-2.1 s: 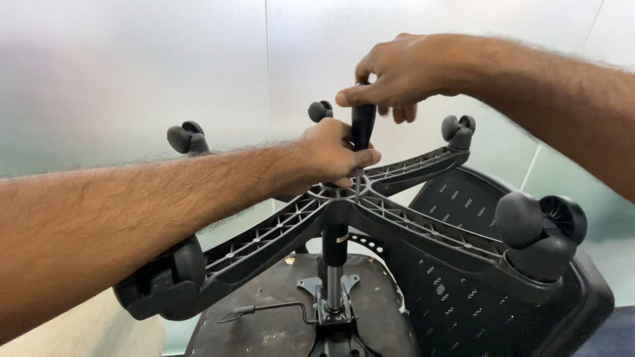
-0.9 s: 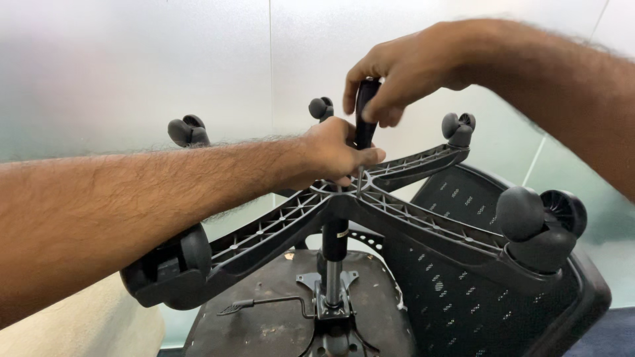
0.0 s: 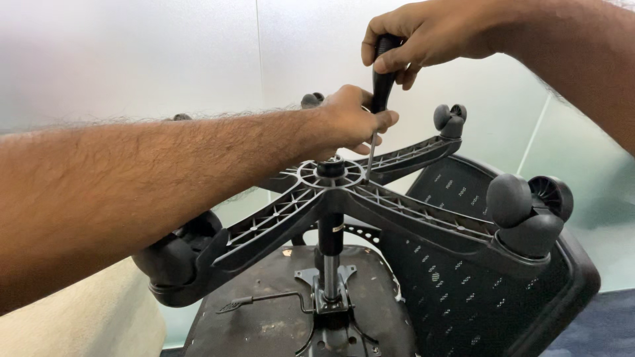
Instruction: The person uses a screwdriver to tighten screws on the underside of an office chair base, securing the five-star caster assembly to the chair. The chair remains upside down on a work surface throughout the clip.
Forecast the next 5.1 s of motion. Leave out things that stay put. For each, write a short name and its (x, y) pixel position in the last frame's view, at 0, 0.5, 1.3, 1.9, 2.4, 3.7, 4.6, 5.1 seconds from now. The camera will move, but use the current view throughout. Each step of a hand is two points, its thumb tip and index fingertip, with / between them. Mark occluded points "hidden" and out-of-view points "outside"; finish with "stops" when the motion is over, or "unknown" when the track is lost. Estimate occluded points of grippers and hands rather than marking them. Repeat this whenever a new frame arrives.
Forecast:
black-handled screwdriver: (379, 104) (373, 119) (374, 123) (379, 102) (378, 127) (378, 105) (385, 120) (382, 122)
left hand: (393, 116)/(378, 118) (385, 127)/(376, 134) (386, 145)/(364, 133) (390, 116)/(385, 117) (389, 143)/(382, 134) (395, 109)/(384, 100) (399, 143)/(378, 130) (394, 141)/(372, 132)
right hand: (373, 67)/(378, 62) (370, 97)/(364, 92) (371, 87)/(387, 91) (375, 55)/(376, 49) (359, 94)/(372, 91) (377, 69)/(384, 56) (380, 80)/(395, 71) (384, 84)/(396, 83)

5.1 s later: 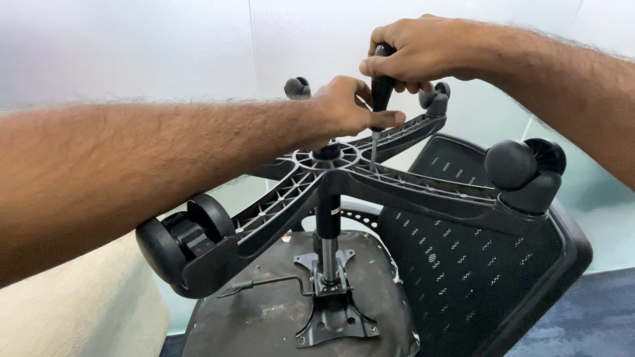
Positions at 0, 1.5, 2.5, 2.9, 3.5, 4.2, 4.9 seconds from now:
left hand: (391, 124)/(368, 116) (397, 122)/(402, 110) (400, 122)/(394, 91) (393, 128)/(395, 115) (393, 125)/(390, 113) (396, 120)/(387, 110) (391, 120)/(382, 108)
right hand: (380, 66)/(392, 66) (377, 65)/(375, 52) (381, 86)/(372, 56) (375, 74)/(379, 52) (372, 82)/(364, 47) (370, 82)/(363, 53) (374, 80)/(368, 51)

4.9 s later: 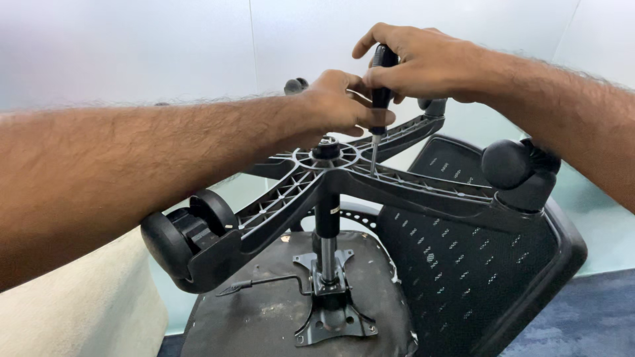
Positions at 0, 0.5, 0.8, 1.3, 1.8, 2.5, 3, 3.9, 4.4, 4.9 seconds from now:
black-handled screwdriver: (380, 106) (375, 104) (378, 107) (377, 107) (383, 108) (400, 61) (387, 98) (387, 103) (382, 106) (387, 110)
left hand: (387, 121)/(378, 108) (384, 126)/(373, 111) (399, 115)/(402, 97) (391, 125)/(395, 107) (390, 121)/(392, 112) (411, 75)/(415, 61) (404, 116)/(401, 105) (398, 115)/(389, 107) (400, 119)/(390, 108) (391, 116)/(390, 117)
right hand: (370, 80)/(364, 52) (363, 75)/(360, 54) (372, 81)/(357, 57) (367, 82)/(355, 54) (365, 88)/(363, 58) (391, 29)/(406, 35) (379, 76)/(376, 41) (376, 82)/(377, 58) (374, 87)/(367, 60) (375, 92)/(375, 65)

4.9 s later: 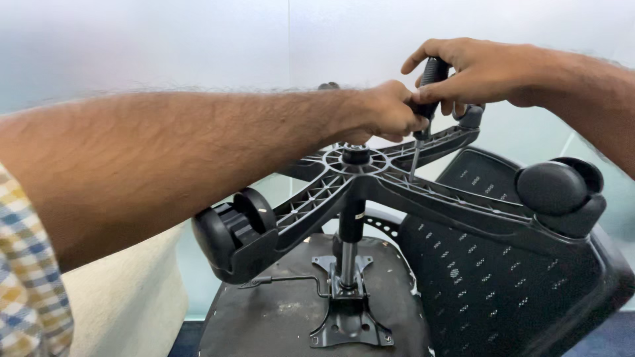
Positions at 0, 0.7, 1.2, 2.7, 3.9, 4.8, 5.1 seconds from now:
left hand: (428, 121)/(425, 123) (435, 131)/(420, 125) (430, 127)/(429, 109) (439, 126)/(418, 113) (446, 125)/(426, 116) (438, 128)/(420, 114) (442, 120)/(438, 118)
right hand: (415, 97)/(415, 69) (412, 102)/(412, 72) (416, 99)/(414, 65) (426, 96)/(418, 68) stops

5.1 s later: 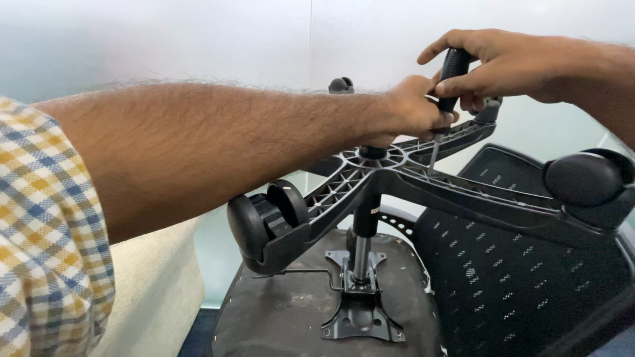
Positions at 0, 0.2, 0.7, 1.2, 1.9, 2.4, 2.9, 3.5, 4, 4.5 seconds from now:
black-handled screwdriver: (444, 107) (442, 99) (452, 91) (453, 107) stops
left hand: (459, 119)/(454, 116) (453, 111)/(450, 103) (469, 100)/(468, 94) (466, 118)/(472, 107) (470, 128)/(455, 114) (474, 128)/(465, 112) (469, 125)/(461, 110) (466, 127)/(450, 113) (469, 129)/(451, 104) (464, 126)/(449, 103)
right hand: (441, 90)/(431, 59) (439, 79)/(432, 46) (455, 57)/(446, 31) (448, 87)/(444, 61) (450, 87)/(447, 56) (452, 91)/(445, 60) (452, 93)/(444, 56) stops

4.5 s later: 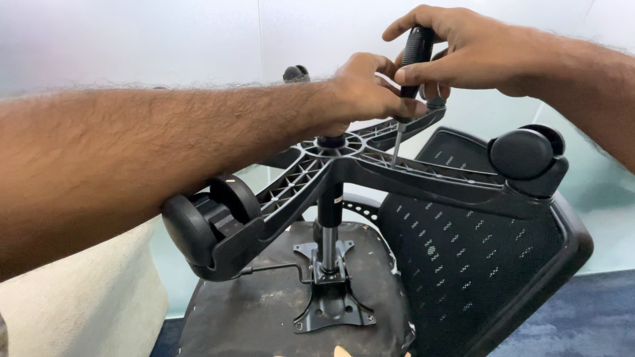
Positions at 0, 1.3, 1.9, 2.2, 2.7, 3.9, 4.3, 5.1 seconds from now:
left hand: (417, 111)/(403, 90) (417, 111)/(425, 104) (430, 106)/(425, 94) (437, 100)/(424, 101) (429, 115)/(425, 110) (425, 116)/(420, 103) (430, 105)/(421, 107) (425, 107)/(422, 99)
right hand: (403, 79)/(392, 38) (402, 70)/(391, 26) (414, 47)/(406, 18) (404, 60)/(399, 31) (411, 69)/(413, 41) (408, 67)/(412, 39) (403, 64)/(396, 42) (404, 71)/(400, 38)

